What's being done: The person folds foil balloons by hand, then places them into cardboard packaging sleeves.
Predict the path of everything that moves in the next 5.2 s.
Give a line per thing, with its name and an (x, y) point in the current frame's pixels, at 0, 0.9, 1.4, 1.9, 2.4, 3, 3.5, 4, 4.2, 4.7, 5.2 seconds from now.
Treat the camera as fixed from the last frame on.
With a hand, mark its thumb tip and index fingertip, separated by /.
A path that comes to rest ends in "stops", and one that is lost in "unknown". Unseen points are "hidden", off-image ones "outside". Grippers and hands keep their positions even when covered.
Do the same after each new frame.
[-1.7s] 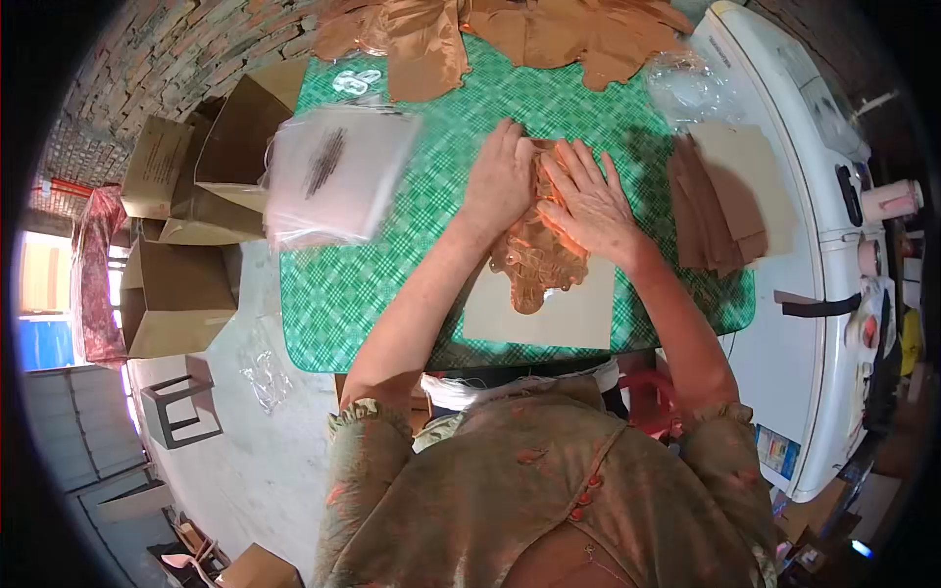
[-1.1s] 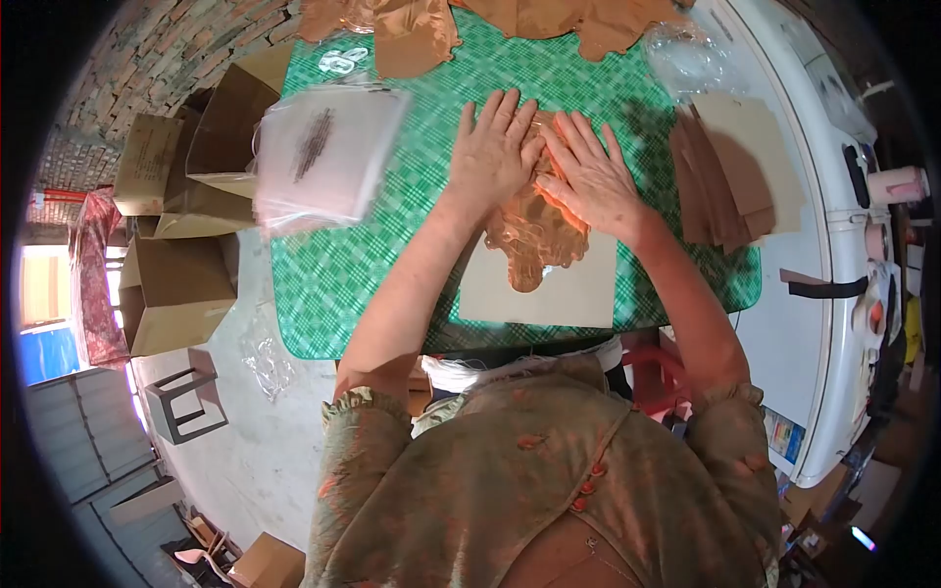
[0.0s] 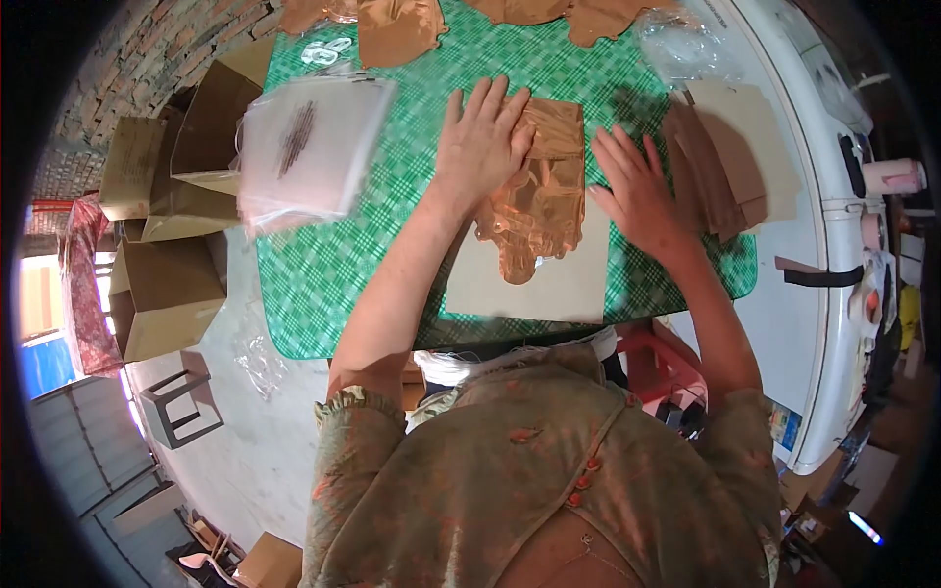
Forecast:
copper foil balloon: (535, 188) (537, 186) (537, 185) (537, 185) (536, 181) (537, 148) (534, 144) (528, 162) (529, 152) stops
right hand: (594, 189)/(595, 145) (616, 191)/(591, 181) (618, 190)/(593, 179) (596, 184)/(586, 161) (585, 203)/(572, 191) (578, 174)/(583, 171) (583, 176)/(587, 174) (589, 200)/(578, 184) (592, 199)/(583, 180) (582, 181)/(590, 180) (574, 172)/(583, 176)

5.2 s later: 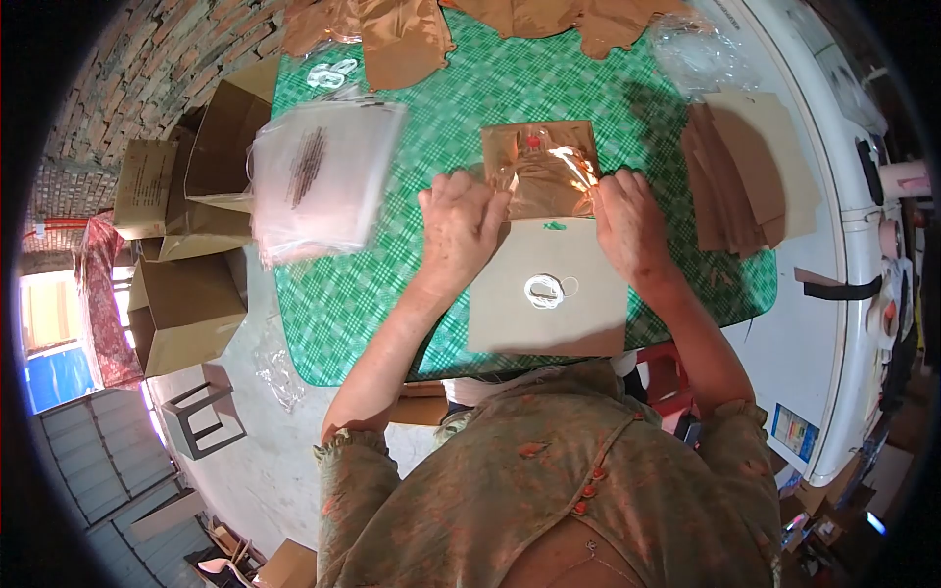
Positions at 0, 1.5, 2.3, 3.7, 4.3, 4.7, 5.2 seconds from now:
left hand: (502, 202)/(493, 205) (559, 224)/(564, 170) (559, 219)/(561, 167) (555, 223)/(551, 172) (556, 222)/(555, 168) (556, 221)/(556, 166) (537, 206)/(511, 132)
right hand: (592, 196)/(601, 200) (601, 195)/(615, 190) (567, 263)/(573, 200) (521, 157)/(500, 129) (558, 129)/(567, 112) (578, 149)/(585, 146) (585, 164)/(583, 157)

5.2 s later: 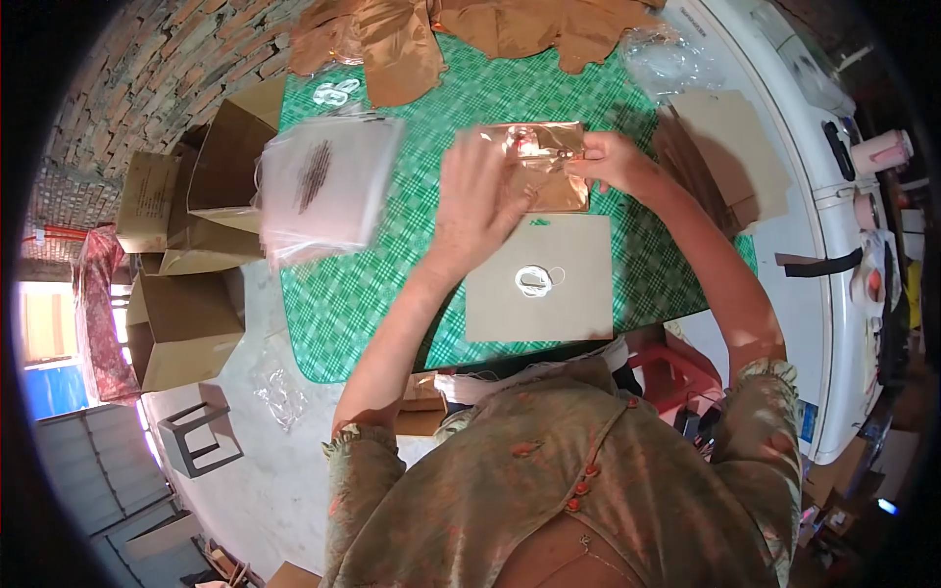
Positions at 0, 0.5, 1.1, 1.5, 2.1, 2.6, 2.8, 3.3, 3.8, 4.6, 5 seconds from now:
copper foil balloon: (534, 168) (542, 213) (540, 281) (546, 281) (544, 273) (539, 270) (541, 272) (534, 274) (527, 276) (538, 280) (537, 278)
left hand: (523, 202)/(498, 136) (507, 230)/(496, 195) (486, 293)/(503, 269) (533, 297)/(541, 255) (556, 299)/(547, 241) (540, 288)/(542, 237) (534, 289)/(538, 235) (463, 228)/(446, 184) (496, 269)/(491, 222) (475, 288)/(469, 247) (478, 291)/(485, 257)
right hand: (565, 165)/(563, 160) (590, 214)/(587, 200) (594, 288)/(590, 279) (590, 288)/(585, 278) (588, 290)/(583, 277) (532, 318)/(550, 243) (537, 312)/(560, 237) unknown

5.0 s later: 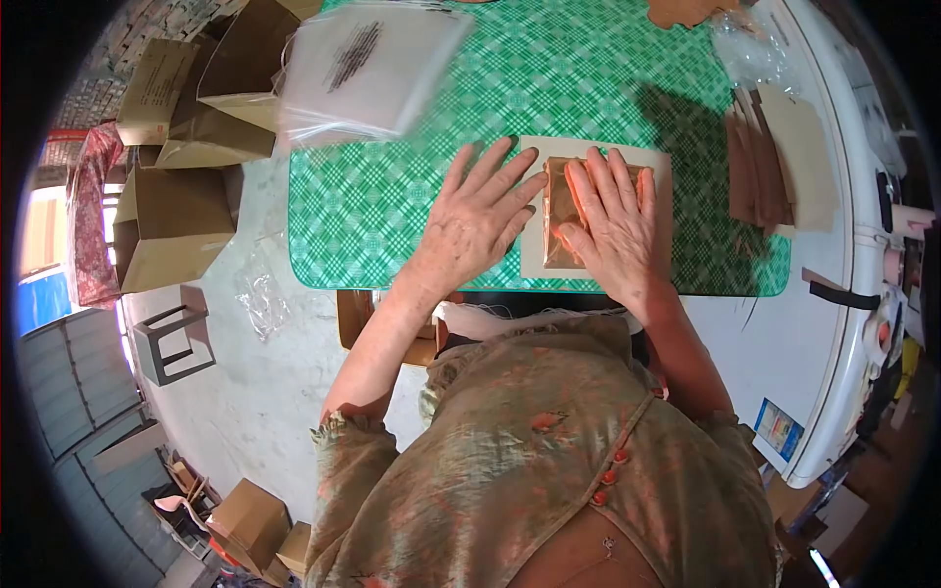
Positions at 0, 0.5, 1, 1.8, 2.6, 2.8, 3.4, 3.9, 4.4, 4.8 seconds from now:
left hand: (527, 211)/(544, 174) (540, 210)/(561, 176) (544, 222)/(557, 194) (526, 204)/(549, 164) (548, 212)/(565, 185) (550, 228)/(573, 191) (535, 269)/(550, 227) (539, 264)/(553, 224) (555, 204)/(561, 179) (558, 181)/(555, 149)

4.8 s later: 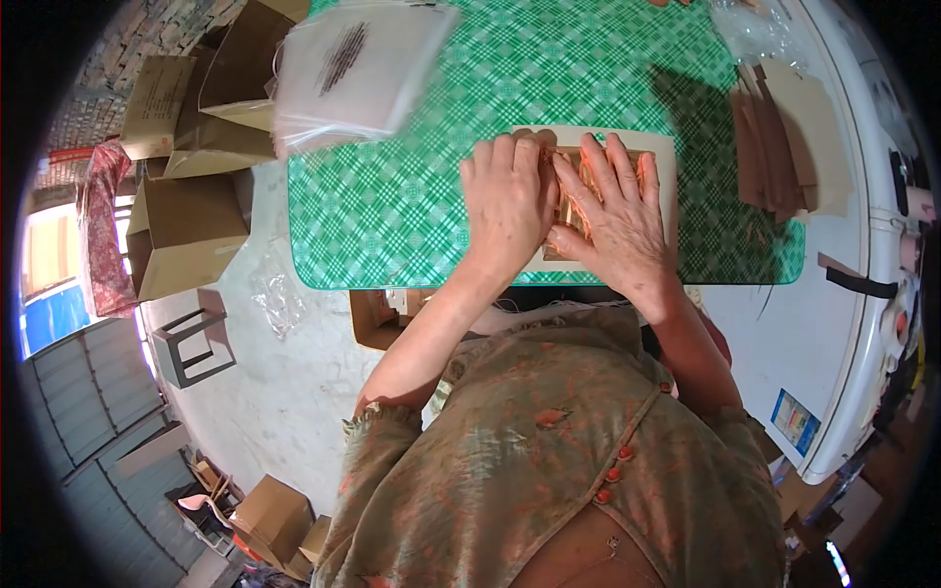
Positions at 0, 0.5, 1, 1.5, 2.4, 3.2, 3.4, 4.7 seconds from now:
copper foil balloon: (595, 204) (595, 204) (620, 192) (611, 202) (604, 245) (610, 252) (606, 247) (684, 263)
beige cardboard backing card: (595, 201) (595, 201) (595, 201) (588, 197) (589, 238) (608, 244) (605, 240) (679, 255)
clear plastic bag: hidden hidden hidden hidden hidden (352, 66) (353, 65) (528, 88)
left hand: (553, 170)/(546, 138) (542, 155)/(540, 133) (631, 198)/(595, 120) (627, 193)/(613, 136) (617, 243)/(598, 182) (391, 89)/(368, 71) (380, 87)/(367, 77) (583, 173)/(557, 149)
right hand: (552, 227)/(560, 158) (550, 229)/(567, 155) (567, 208)/(579, 148) (650, 222)/(659, 182) (589, 303)/(609, 254) (634, 278)/(611, 263) (629, 277)/(607, 261) (698, 296)/(673, 274)

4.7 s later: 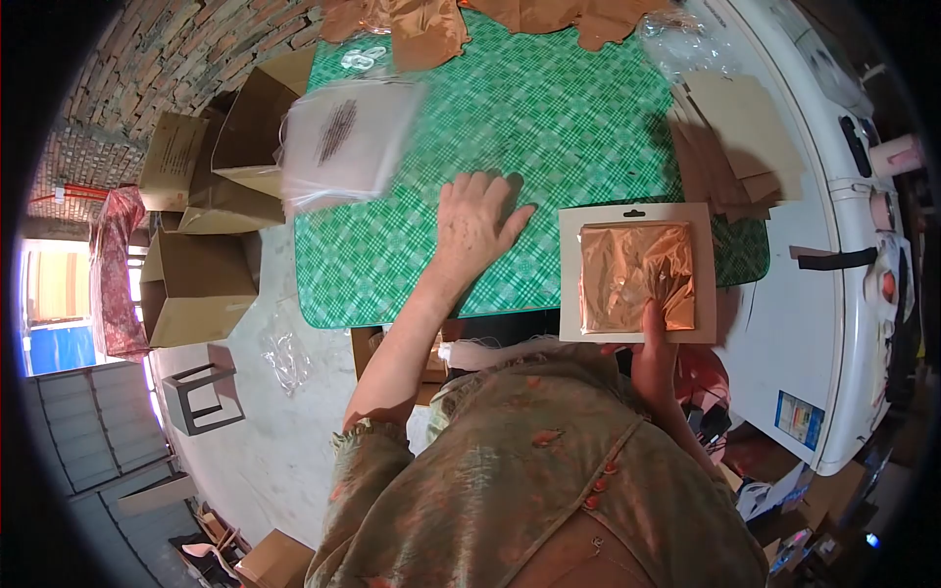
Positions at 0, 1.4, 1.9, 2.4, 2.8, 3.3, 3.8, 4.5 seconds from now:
copper foil balloon: (637, 276) (624, 253) (624, 248) (582, 288) (585, 283) (593, 272) (591, 268) (590, 261)
beige cardboard backing card: (637, 273) (624, 252) (624, 247) (584, 286) (586, 280) (592, 270) (590, 266) (589, 259)
clear plastic bag: (478, 147) (477, 168) (476, 169) (485, 178) (489, 179) stops
left hand: (531, 211)/(507, 194) (528, 227)/(518, 209) (529, 236)/(528, 210) (531, 229)/(529, 220) (536, 227)/(528, 222) (544, 213)/(535, 211) (543, 214)/(542, 205) (540, 211)/(532, 206)
right hand: (652, 303)/(630, 290) (646, 274)/(626, 262) (645, 269)/(621, 261) (610, 307)/(598, 294) (610, 292)/(597, 288) (622, 274)/(611, 304) (615, 270)/(608, 304) (620, 260)/(610, 288)

